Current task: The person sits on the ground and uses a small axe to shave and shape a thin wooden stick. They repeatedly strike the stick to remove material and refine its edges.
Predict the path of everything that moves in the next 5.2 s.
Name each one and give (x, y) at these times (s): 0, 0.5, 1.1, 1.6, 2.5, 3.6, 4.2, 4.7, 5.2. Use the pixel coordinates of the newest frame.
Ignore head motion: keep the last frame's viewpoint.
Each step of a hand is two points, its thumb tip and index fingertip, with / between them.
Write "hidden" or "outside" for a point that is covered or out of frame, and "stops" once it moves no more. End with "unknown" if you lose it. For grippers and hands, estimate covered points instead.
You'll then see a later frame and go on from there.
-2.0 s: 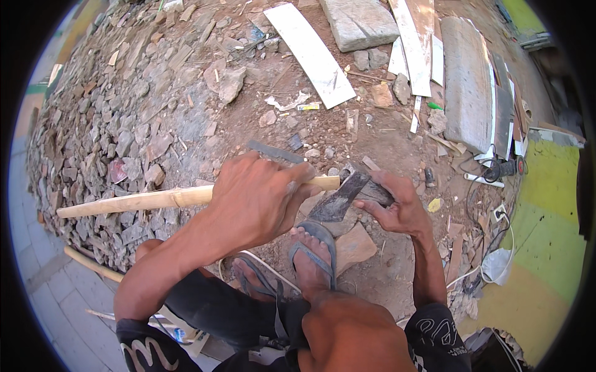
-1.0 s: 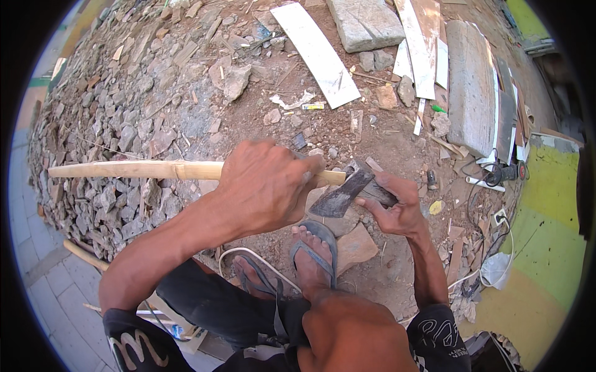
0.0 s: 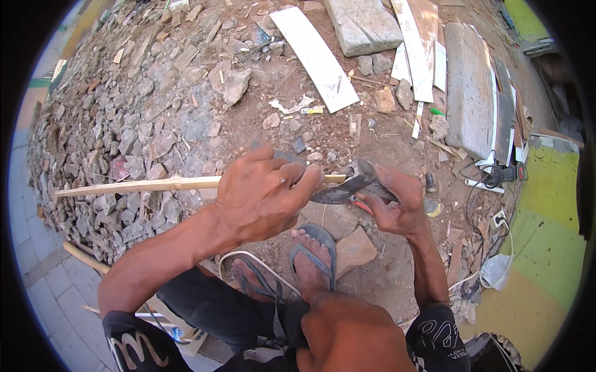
thin bamboo strip: (196, 183) (196, 190) (190, 180) (182, 182) (187, 189) (267, 179) (263, 268) (270, 261) (270, 260)
small axe with wooden handle: (371, 186) (374, 187) (375, 193) (373, 192) (361, 188) (378, 162) (386, 174) stops
knife with red handle: (360, 206) (360, 206) (360, 206) (360, 206) (360, 206) (360, 206) (351, 192) (342, 185) (321, 185)
left hand: (292, 193)/(302, 179) (294, 192)/(300, 180) (289, 188)/(296, 178) (285, 190)/(295, 180) (272, 192)/(287, 180) (277, 190)/(268, 172) (301, 203)/(299, 210) (308, 191)/(312, 202) (309, 187)/(313, 197)
right hand: (363, 195)/(370, 170) (366, 195)/(372, 175) (372, 189)/(373, 171) (372, 187)/(373, 171) (354, 192)/(359, 173) (370, 166)/(383, 153) (361, 197)/(367, 180) (346, 199)/(348, 184) (325, 197)/(330, 187)

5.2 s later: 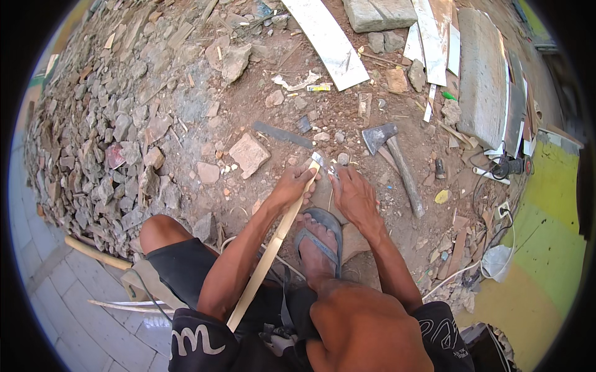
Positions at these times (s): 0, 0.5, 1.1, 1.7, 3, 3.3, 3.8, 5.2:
thin bamboo strip: (275, 246) (276, 247) (270, 239) (270, 258) (272, 300) (263, 272) (261, 288) (265, 269)
knife with red handle: (333, 173) (331, 175) (338, 173) (340, 163) (397, 98) (354, 147) (334, 164) (332, 152)
left hand: (316, 169)/(319, 179) (316, 169)/(321, 179) (305, 159)/(313, 162) (312, 170)/(320, 174) (333, 195)/(328, 206) (304, 174)/(317, 186) (311, 173)/(310, 196) (305, 166)/(310, 186)
right hand: (332, 180)/(337, 169) (331, 181)/(334, 170) (330, 185)/(336, 162) (330, 177)/(343, 158) (368, 104)/(389, 113) (343, 153)/(370, 152) (314, 172)/(344, 165) (316, 159)/(344, 156)

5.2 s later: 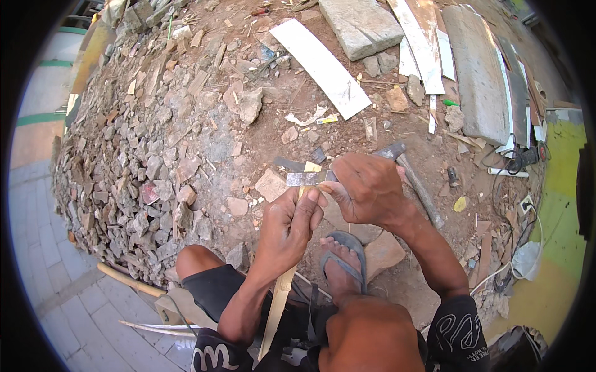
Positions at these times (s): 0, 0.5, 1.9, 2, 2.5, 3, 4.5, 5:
thin bamboo strip: (284, 281) (280, 284) (283, 280) (284, 279) (278, 280) (289, 274) (282, 283) (268, 288)
knife with red handle: (333, 177) (335, 169) (329, 186) (330, 184) (384, 114) (331, 193) (341, 182) (353, 167)
left hand: (312, 192)/(320, 208) (313, 190)/(314, 204) (310, 197)/(319, 218) (310, 197)/(319, 217) (305, 202)/(312, 217) (309, 198)/(307, 191) (315, 205)/(322, 212) (311, 212)/(316, 227)
right hand: (321, 184)/(346, 179) (318, 180)/(346, 166) (315, 195)/(340, 186) (317, 193)/(339, 181) (374, 119)/(388, 129) (318, 201)/(344, 193) (328, 197)/(354, 176) (342, 177)/(368, 167)

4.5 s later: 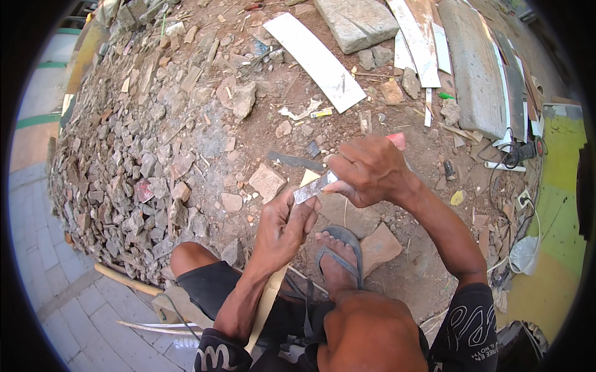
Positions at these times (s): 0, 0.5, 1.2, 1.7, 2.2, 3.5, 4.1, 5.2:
thin bamboo strip: (277, 279) (262, 285) (268, 285) (262, 294) (301, 189) (299, 186) (259, 292) (263, 289)
knife with red handle: (335, 175) (347, 159) (333, 176) (331, 183) (329, 170) (325, 169) (323, 179) (318, 180)
left hand: (309, 198)/(316, 206) (304, 205)/(310, 221) (314, 205)/(314, 216) (309, 199)/(312, 209) (307, 196)/(309, 202) (302, 192)/(304, 194) (294, 197)/(299, 210) (298, 195)/(299, 213)
right hand: (322, 190)/(348, 169) (336, 169)/(362, 159) (323, 175)/(349, 160) (318, 191)/(346, 182) (313, 177)/(341, 169) (306, 174)/(331, 163) (309, 184)/(335, 180) (304, 188)/(329, 182)

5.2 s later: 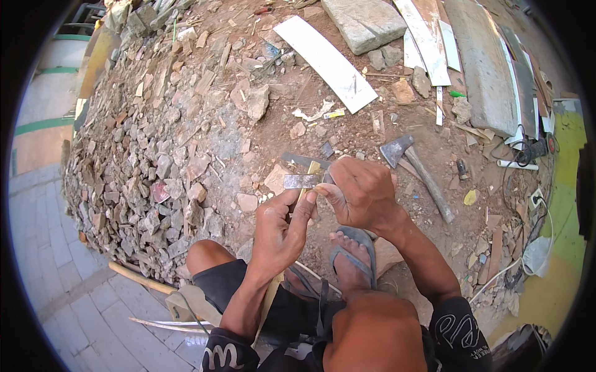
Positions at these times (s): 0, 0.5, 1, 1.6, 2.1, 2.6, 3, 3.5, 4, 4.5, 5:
thin bamboo strip: (275, 286) (275, 289) (283, 272) (278, 282) (283, 277) (282, 283) (284, 275) (289, 264) (287, 268) (280, 265) (284, 274)
knife with red handle: (330, 179) (328, 174) (329, 181) (393, 112) (335, 190) (330, 196) (332, 180) (338, 179) (333, 178) (374, 142) (330, 178)
left hand: (311, 195)/(312, 212) (310, 196)/(312, 207) (306, 190)/(318, 201) (316, 205)/(324, 209) (309, 199)/(319, 206) (310, 202)/(316, 224) (310, 199)/(319, 213) (304, 192)/(318, 200) (310, 190)/(320, 200) (297, 189)/(307, 200) (310, 193)/(314, 200)
right hand: (316, 188)/(341, 181) (322, 160)/(347, 160) (316, 186)/(342, 182) (384, 119)/(396, 134) (321, 197)/(345, 191) (315, 205)/(341, 194) (333, 162)/(357, 157) (325, 186)/(351, 181) (320, 185)/(345, 178) (362, 141)/(384, 147) (318, 186)/(343, 178)

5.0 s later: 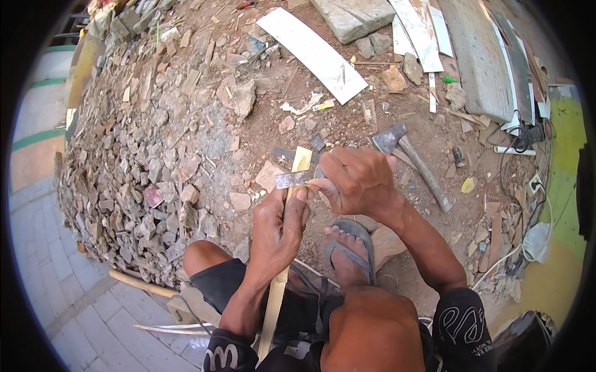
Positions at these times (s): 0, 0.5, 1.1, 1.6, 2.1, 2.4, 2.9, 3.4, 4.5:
thin bamboo strip: (279, 276) (277, 271) (285, 279) (293, 257) (288, 275) (285, 277) (284, 286) (286, 248) (286, 283)
knife with red handle: (321, 174) (372, 111) (316, 178) (389, 90) (321, 175) (337, 131) (320, 172) (350, 144) (333, 173)
left hand: (301, 191)/(306, 198) (292, 196)/(304, 198) (301, 188)/(304, 212) (303, 198)/(313, 190) (302, 188)/(310, 209) (297, 188)/(308, 190) (307, 192)/(312, 206) (301, 191)/(306, 189) (309, 194)/(321, 195)
right hand: (308, 183)/(334, 173) (366, 114)/(383, 126) (302, 187)/(328, 180) (366, 109)/(380, 121) (308, 182)/(334, 174) (327, 137)/(348, 140) (307, 182)/(331, 177) (337, 151)/(358, 153) (324, 176)/(350, 172)

